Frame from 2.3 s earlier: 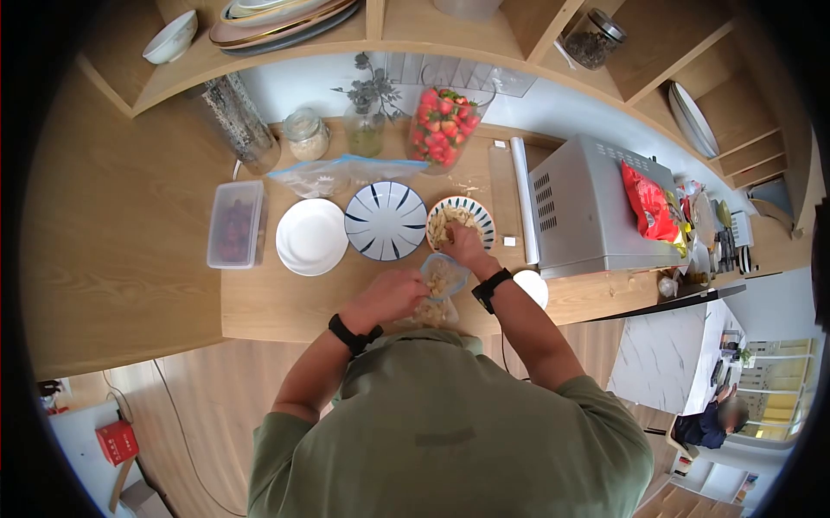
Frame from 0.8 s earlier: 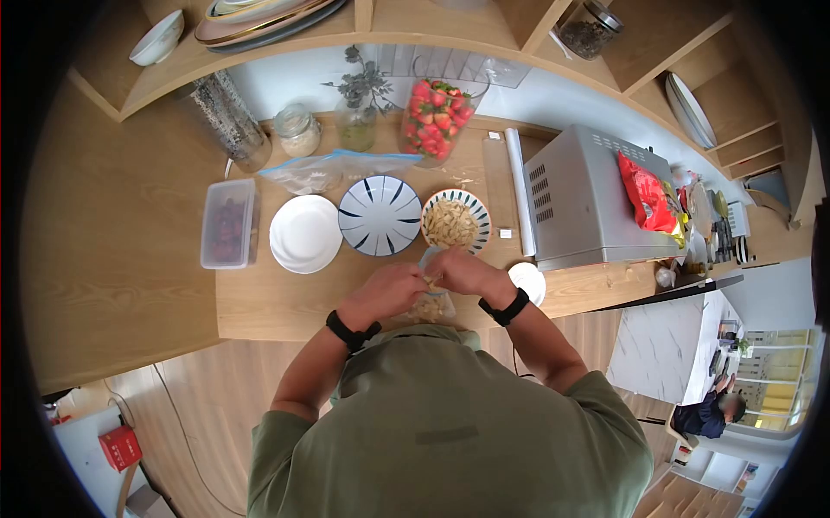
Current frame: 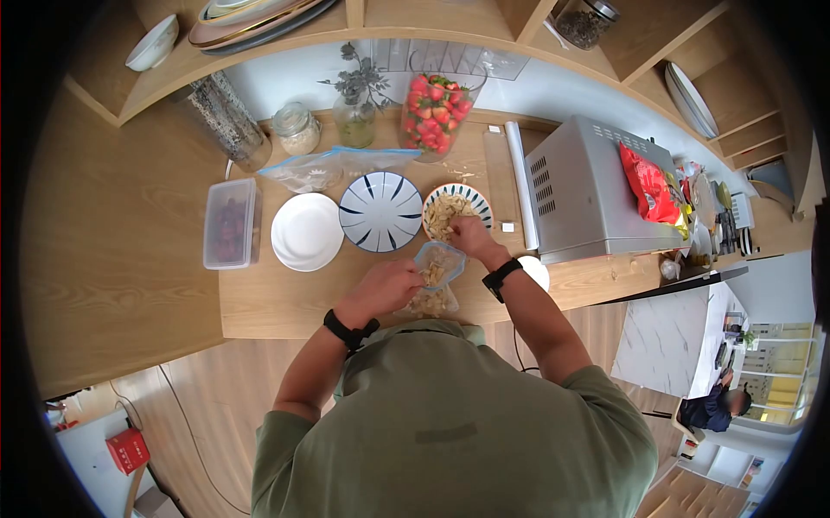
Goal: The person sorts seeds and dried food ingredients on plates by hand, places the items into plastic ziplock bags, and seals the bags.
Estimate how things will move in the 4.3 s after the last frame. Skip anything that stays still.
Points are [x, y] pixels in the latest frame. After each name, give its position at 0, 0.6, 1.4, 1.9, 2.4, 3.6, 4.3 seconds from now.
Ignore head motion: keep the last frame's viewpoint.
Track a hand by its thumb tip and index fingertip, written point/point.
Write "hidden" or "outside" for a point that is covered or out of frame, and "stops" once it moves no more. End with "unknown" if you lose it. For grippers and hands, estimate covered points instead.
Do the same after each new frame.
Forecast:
pale dried root slice: [450, 228] [446, 247] hidden hidden hidden hidden hidden
right hand: [451, 236]/[454, 230] [449, 253]/[448, 251] [453, 236]/[454, 227] [450, 236]/[447, 233] [444, 241]/[442, 227] [447, 254]/[440, 242] [451, 217]/[456, 199]

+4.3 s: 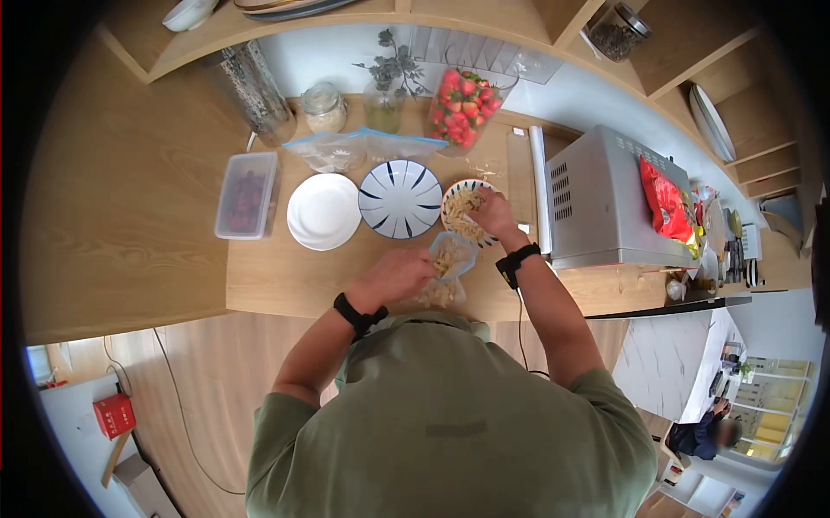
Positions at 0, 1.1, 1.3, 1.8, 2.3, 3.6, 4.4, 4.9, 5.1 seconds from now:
small clear ziplock bag of pale dried slices: [445, 271] [438, 281] [439, 269] [439, 267] [439, 274] [446, 268] [447, 287] [457, 281] [453, 280]
left hand: [426, 278]/[431, 277] [421, 276]/[425, 274] [420, 277]/[423, 274] [420, 276]/[423, 274] [422, 276]/[426, 273] [434, 267]/[444, 261] [443, 280]/[449, 276] stops
right hand: [470, 212]/[476, 195] [446, 259]/[446, 253] [455, 216]/[458, 203] [477, 207]/[474, 204] [447, 245]/[440, 235] [475, 217]/[472, 207] [466, 265]/[467, 256] [475, 219]/[479, 212] [475, 220]/[478, 216]

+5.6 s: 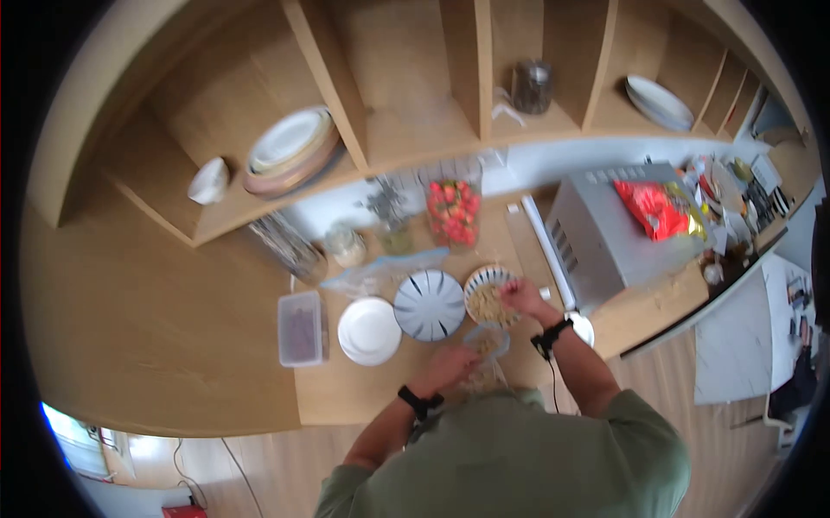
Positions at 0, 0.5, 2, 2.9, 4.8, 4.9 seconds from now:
pale dried root slice: hidden hidden hidden hidden [494, 312] [487, 334]
right hand: [500, 297]/[502, 295] [486, 334]/[485, 332] [481, 327]/[480, 326] [492, 306]/[494, 297] [496, 317]/[496, 317] [492, 336]/[489, 333]

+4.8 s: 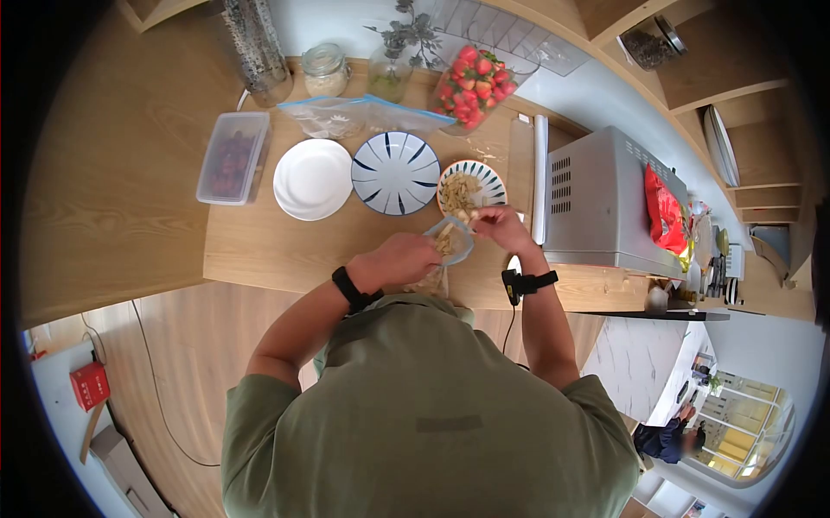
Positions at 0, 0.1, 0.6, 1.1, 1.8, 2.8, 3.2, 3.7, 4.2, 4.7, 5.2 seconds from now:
pale dried root slice: [473, 215] [458, 236] hidden hidden hidden hidden hidden hidden hidden hidden hidden
right hand: [473, 222]/[472, 221] [461, 241]/[460, 235] [468, 217]/[480, 200] [475, 203]/[474, 205] [452, 244]/[450, 240] [471, 201]/[474, 199] [474, 220]/[471, 211] [465, 206]/[467, 197] [466, 196]/[466, 193] [463, 231]/[461, 230] [460, 209]/[465, 196]

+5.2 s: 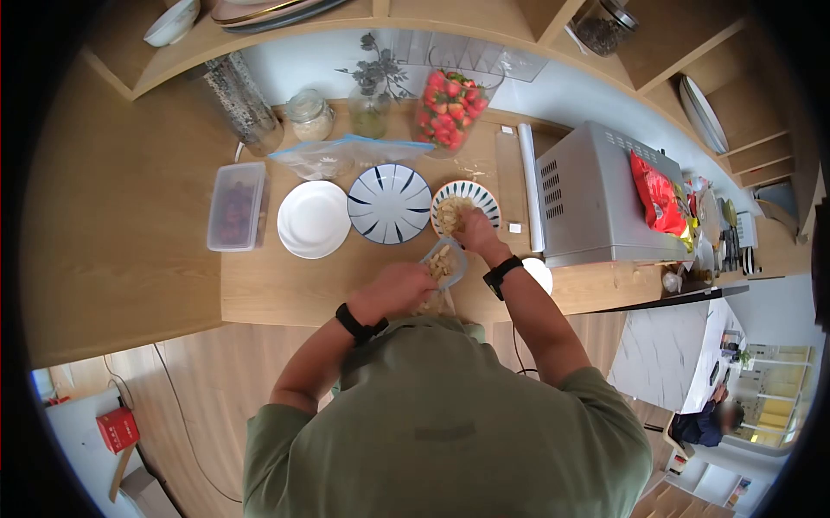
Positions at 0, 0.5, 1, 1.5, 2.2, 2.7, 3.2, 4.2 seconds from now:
right hand: [456, 229]/[459, 215] [473, 217]/[472, 215] [446, 271]/[440, 266] [450, 225]/[445, 216] [466, 219]/[466, 218] [445, 258]/[444, 255] [454, 228]/[460, 212] [438, 265]/[437, 263]

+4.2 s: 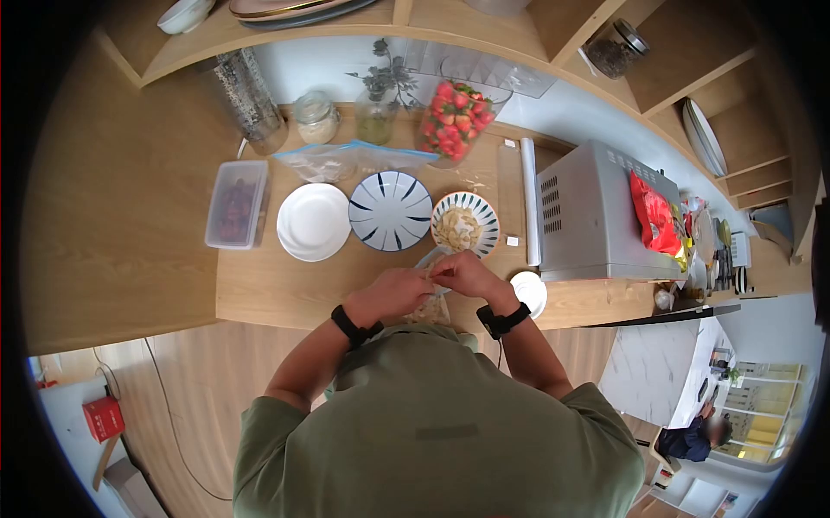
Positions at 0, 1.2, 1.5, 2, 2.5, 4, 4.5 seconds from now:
pale dried root slice: hidden [476, 215] [443, 256] hidden hidden hidden hidden
right hand: [436, 275]/[436, 273] [471, 221]/[475, 225] [441, 263]/[446, 265] [444, 276]/[437, 270] [453, 235]/[456, 226] [456, 228]/[459, 213] [456, 219]/[454, 214]

